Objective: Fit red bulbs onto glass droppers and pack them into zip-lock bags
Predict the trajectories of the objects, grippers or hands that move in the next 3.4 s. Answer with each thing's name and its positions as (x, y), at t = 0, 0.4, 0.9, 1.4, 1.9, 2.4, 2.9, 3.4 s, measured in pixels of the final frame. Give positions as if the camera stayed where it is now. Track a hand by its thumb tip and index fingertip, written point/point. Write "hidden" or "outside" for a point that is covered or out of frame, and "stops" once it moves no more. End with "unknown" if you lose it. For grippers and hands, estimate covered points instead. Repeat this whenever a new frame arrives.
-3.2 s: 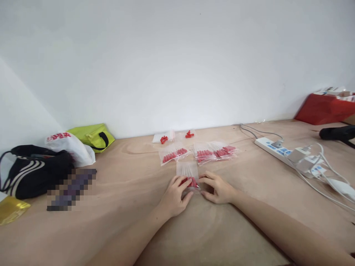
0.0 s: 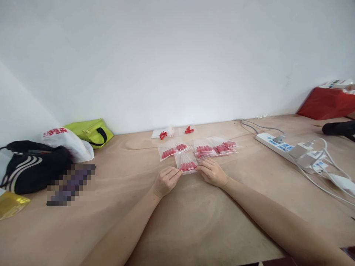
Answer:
zip-lock bag of red-bulb droppers: (186, 161) (186, 161) (185, 163) (188, 167) (157, 163) (154, 152) (149, 152) (149, 152)
left hand: (180, 174)/(184, 174) (182, 174)/(185, 174) (181, 176)/(183, 177) (177, 172)/(174, 161) (155, 165)/(155, 162) (160, 157)/(161, 153) (155, 158)/(160, 154) (168, 164)/(172, 161)
right hand: (200, 169)/(196, 172) (190, 172)/(187, 173) (193, 171)/(192, 173) (200, 173)/(203, 176) (191, 171)/(190, 170) (175, 152)/(179, 147) (183, 162)/(182, 155) (201, 152)/(198, 152)

